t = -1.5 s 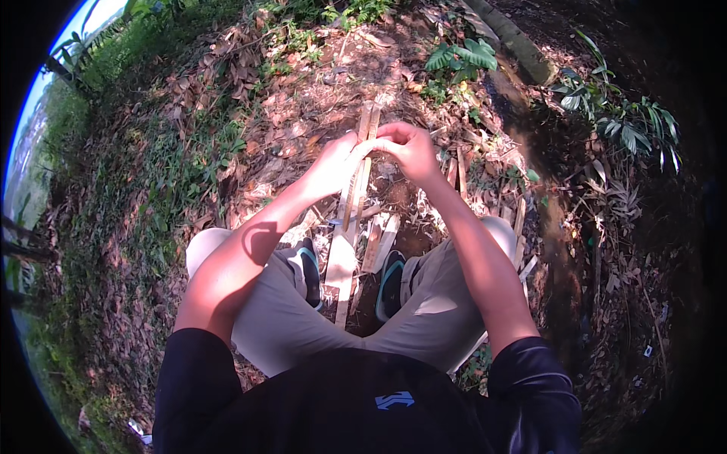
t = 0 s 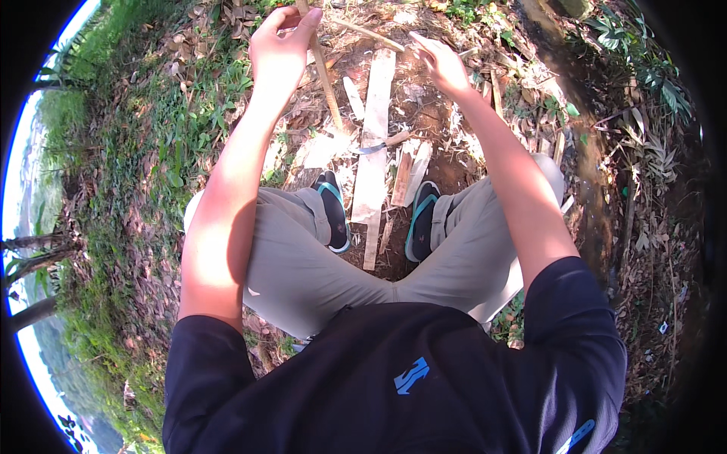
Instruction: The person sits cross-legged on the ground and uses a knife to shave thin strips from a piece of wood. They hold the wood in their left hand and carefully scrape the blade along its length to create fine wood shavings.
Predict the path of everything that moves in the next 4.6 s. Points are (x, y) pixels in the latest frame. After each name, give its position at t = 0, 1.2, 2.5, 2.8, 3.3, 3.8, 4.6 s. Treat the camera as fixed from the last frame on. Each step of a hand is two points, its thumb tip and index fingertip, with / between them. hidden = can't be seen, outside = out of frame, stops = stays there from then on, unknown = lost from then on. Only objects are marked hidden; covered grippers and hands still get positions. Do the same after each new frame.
wooden stick: (321, 68) (362, 109) (354, 106) (348, 102) (376, 140) (379, 145) (358, 139)
thin wood strip: (367, 33) (438, 94) stops
knife: (383, 144) (385, 147) (375, 153) (374, 146) (374, 161) stops
left hand: (318, 11)/(313, 11) (363, 97)/(351, 97) (343, 72)/(346, 79) (341, 75)/(344, 80) (376, 100)/(372, 123) (369, 92)/(361, 129) (307, 78)/(330, 104)
right hand: (420, 53)/(414, 42) (393, 150)/(389, 141) (383, 169)/(379, 165) (380, 164)/(378, 161) (375, 188)/(373, 184) (380, 185)/(377, 182) (375, 175)/(374, 173)

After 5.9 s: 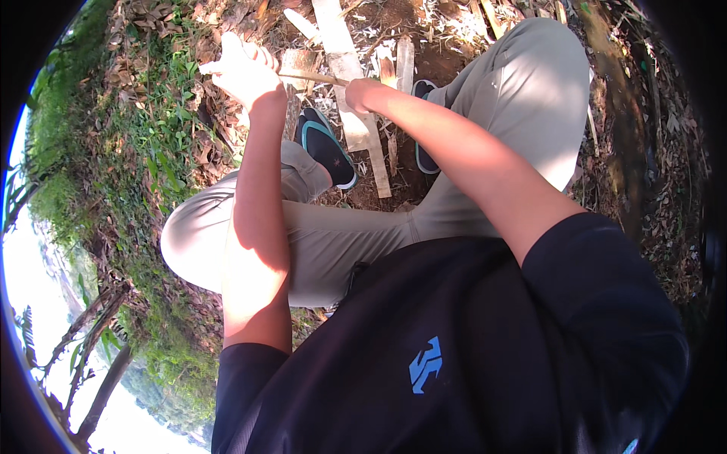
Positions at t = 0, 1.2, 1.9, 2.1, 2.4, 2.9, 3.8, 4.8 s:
wooden stick: (289, 73) (278, 77) (293, 71) (300, 66) (294, 69) (306, 78) (310, 83) (289, 84)
knife: hidden hidden (348, 80) (350, 81) (351, 83) (352, 87) (359, 87) (340, 54)
left hand: (198, 50)/(233, 60) (260, 48)/(260, 50) (252, 43)/(238, 31) (257, 32)/(245, 17) (255, 36)/(237, 24) (266, 26)/(263, 27) (267, 23)/(261, 21) (231, 20)/(251, 46)
right hand: (354, 101)/(356, 101) (390, 124)/(392, 121) (357, 93)/(370, 89) (360, 92)/(369, 90) (382, 101)/(391, 86) (360, 96)/(371, 93) (369, 101)/(377, 95) (347, 77)/(354, 70)

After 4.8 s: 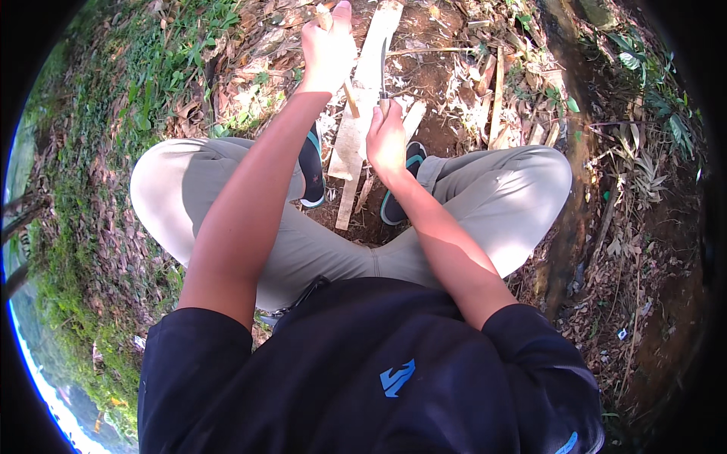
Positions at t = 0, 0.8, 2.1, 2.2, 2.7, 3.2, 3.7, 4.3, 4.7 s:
wooden stick: (346, 89) (348, 79) (347, 72) (346, 73) (347, 73) (346, 76) (351, 82) (351, 94) (352, 97)
knife: (383, 89) (385, 93) (361, 113) (375, 90) (384, 82) (389, 73) (394, 80) (363, 109) (364, 107)
left hand: (347, 3)/(341, 36) (342, 3)/(346, 29) (338, 2)/(334, 21) (339, 3)/(332, 23) outside/(333, 24) (337, 4)/(341, 21) (352, 3)/(351, 31) (348, 7)/(354, 17) (363, 25)/(354, 11)
right hand: (377, 110)/(384, 108) (375, 113)/(385, 112) (365, 128)/(373, 126) (369, 118)/(375, 114) (375, 112)/(383, 108) (389, 91)/(385, 100) (387, 97)/(383, 107) (369, 121)/(374, 133) (369, 121)/(373, 124)

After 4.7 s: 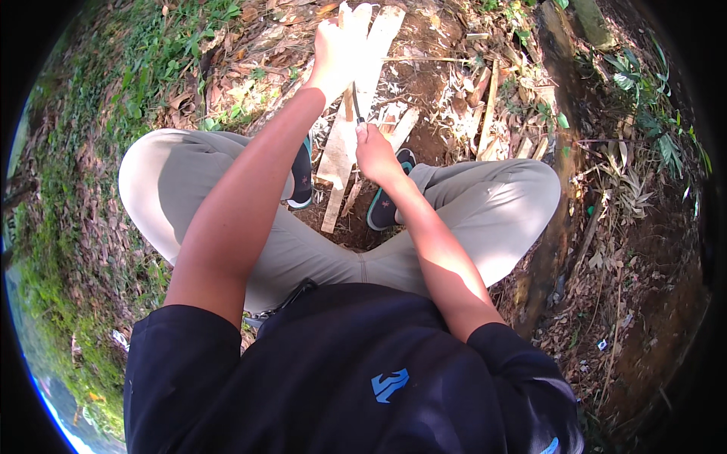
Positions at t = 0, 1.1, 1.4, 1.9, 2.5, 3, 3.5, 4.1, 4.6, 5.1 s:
knife: (358, 111) (383, 93) (359, 119) (367, 116) (375, 95) (359, 120) (357, 122) (385, 101) (358, 122) (374, 107)
left hand: (366, 29)/(358, 14) (358, 24)/(368, 40) (356, 23)/(358, 50) (359, 21)/(357, 51) (345, 14)/(346, 46) (347, 17)/(347, 50) (348, 18)/(350, 50) (345, 21)/(346, 53) (353, 19)/(354, 49) (354, 19)/(353, 51)
right hand: (362, 125)/(366, 129) (385, 111)/(375, 116) (366, 130)/(366, 140) (369, 128)/(370, 137) (377, 116)/(376, 120) (364, 133)/(368, 138) (359, 135)/(365, 143) (375, 122)/(381, 129) (365, 131)/(369, 147) (377, 120)/(367, 131)

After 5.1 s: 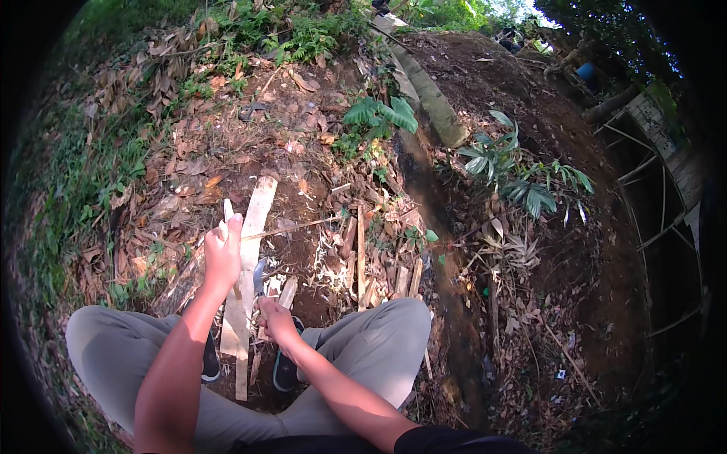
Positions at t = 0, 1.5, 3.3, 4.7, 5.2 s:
wooden stick: (235, 288) (251, 238) (127, 315) (145, 230) (183, 198)
knife: (259, 286) (263, 280) (270, 284) (279, 282) (309, 274)
bark-covered wood slab: (179, 292) (179, 292) (179, 292) (194, 243) (212, 255)
left hand: (236, 216)/(237, 244) (258, 200)/(242, 204) (149, 321)/(139, 312) (153, 249)/(144, 240) (176, 213)/(183, 190)
right hand: (264, 298)/(257, 308) (273, 292)/(279, 303) (282, 299)/(286, 302) (290, 296)/(292, 297) (317, 296)/(319, 294)

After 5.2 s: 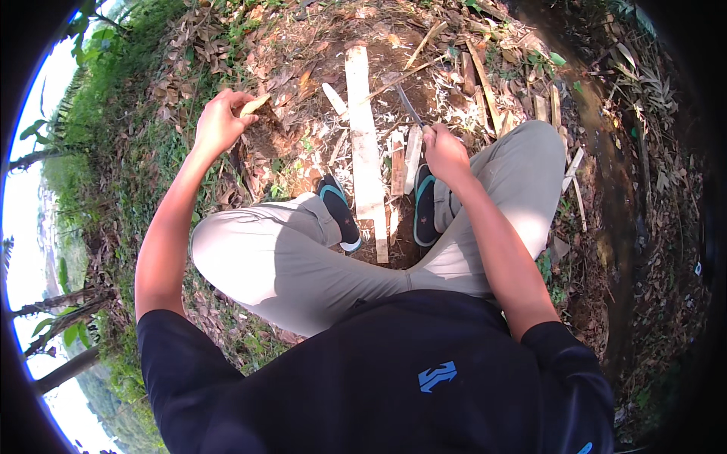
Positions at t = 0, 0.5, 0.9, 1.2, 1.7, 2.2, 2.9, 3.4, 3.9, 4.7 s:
wooden stick: (254, 106) (317, 129) (347, 149) (342, 140) (334, 134) (326, 127) (331, 127) (333, 125) (332, 118) (340, 122)
knife: (415, 115) (389, 118) (387, 145) (378, 147) (372, 147) (360, 134) (377, 119) (362, 132) (360, 132) (372, 124)
bark-covered wood slab: (266, 131) (344, 149) (370, 164) (360, 156) stops
left hand: (255, 119)/(251, 100) (322, 147)/(310, 129) (350, 164)/(343, 142) (349, 153)/(340, 134) (343, 143)/(334, 127) (335, 138)/(322, 123) (339, 135)/(327, 123) (340, 132)/(327, 123) (334, 129)/(325, 116) (344, 136)/(332, 122)
right hand: (429, 135)/(434, 133) (396, 132)/(406, 138) (390, 151)/(397, 164) (387, 155)/(393, 172) (379, 156)/(388, 164) (372, 161)/(378, 164) (385, 131)/(383, 140) (372, 141)/(375, 154) (367, 141)/(368, 159) (379, 138)/(387, 142)

